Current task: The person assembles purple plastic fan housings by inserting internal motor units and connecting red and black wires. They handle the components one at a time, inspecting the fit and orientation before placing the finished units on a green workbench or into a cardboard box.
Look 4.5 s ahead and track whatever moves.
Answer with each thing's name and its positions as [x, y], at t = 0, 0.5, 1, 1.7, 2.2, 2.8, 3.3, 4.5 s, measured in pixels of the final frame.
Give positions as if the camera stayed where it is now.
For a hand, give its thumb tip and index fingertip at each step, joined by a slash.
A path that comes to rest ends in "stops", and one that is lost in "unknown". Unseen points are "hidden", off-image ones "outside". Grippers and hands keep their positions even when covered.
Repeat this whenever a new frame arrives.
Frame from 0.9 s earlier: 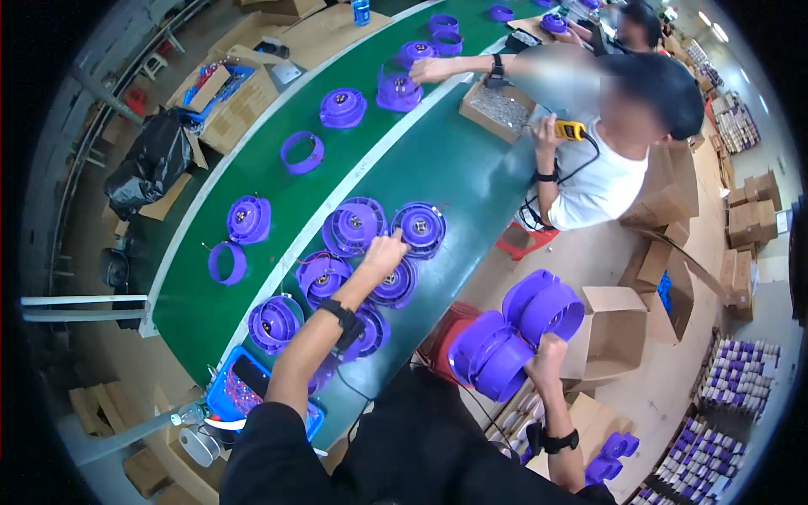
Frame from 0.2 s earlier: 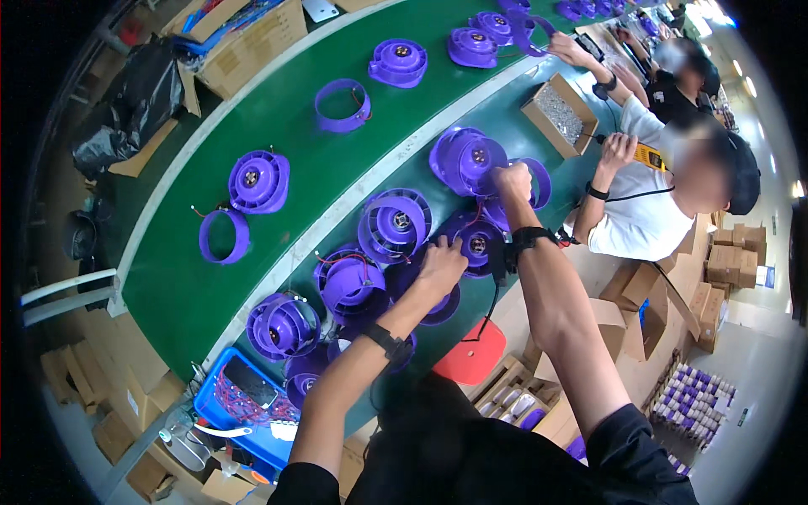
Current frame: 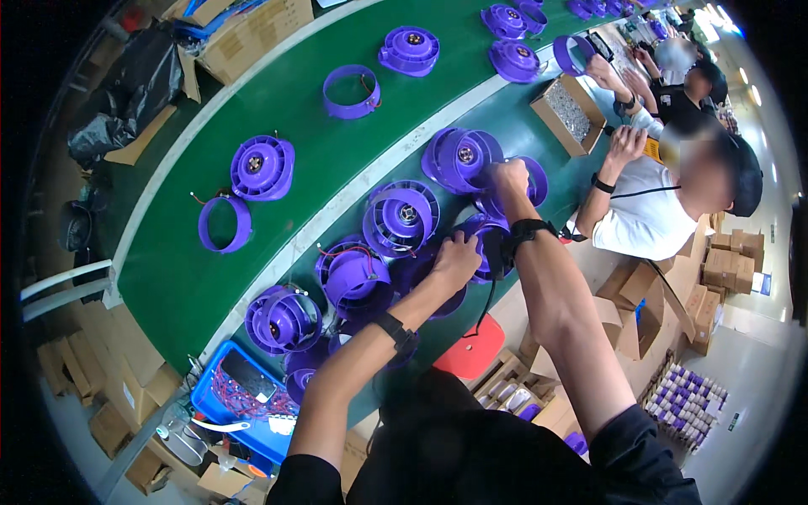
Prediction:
purple plastic ring: [307, 376] [307, 376] [307, 376] [315, 351] [310, 409] [312, 417] [192, 291] [192, 291]
purple fan housing with motor: [309, 377] [309, 377] [309, 377] [309, 377] [309, 377] [309, 377] [341, 375] [200, 297]
left hand: [457, 266]/[460, 259] [457, 260]/[463, 257] [341, 286]/[344, 268] [300, 366]/[281, 352] [300, 436]/[272, 424] [291, 437]/[277, 409] [189, 327]/[190, 325] [226, 383]/[228, 376]
right hand: [492, 170]/[503, 172] [496, 155]/[514, 156] [514, 309]/[509, 305] [467, 368]/[461, 364] [340, 428]/[334, 415] [304, 423]/[318, 416] [353, 362]/[350, 349] [258, 264]/[253, 248]

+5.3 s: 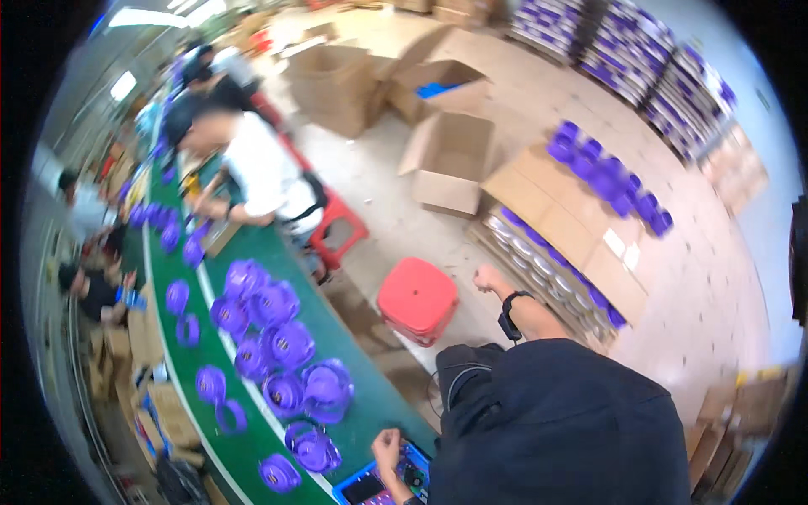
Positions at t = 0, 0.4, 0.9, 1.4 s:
left hand: [396, 430]/[399, 433] [384, 424]/[377, 424] [490, 393]/[488, 392] [541, 396]/[532, 398]
right hand: [477, 282]/[476, 284] [568, 316]/[564, 318] [616, 203]/[616, 200] [618, 218]/[619, 215]

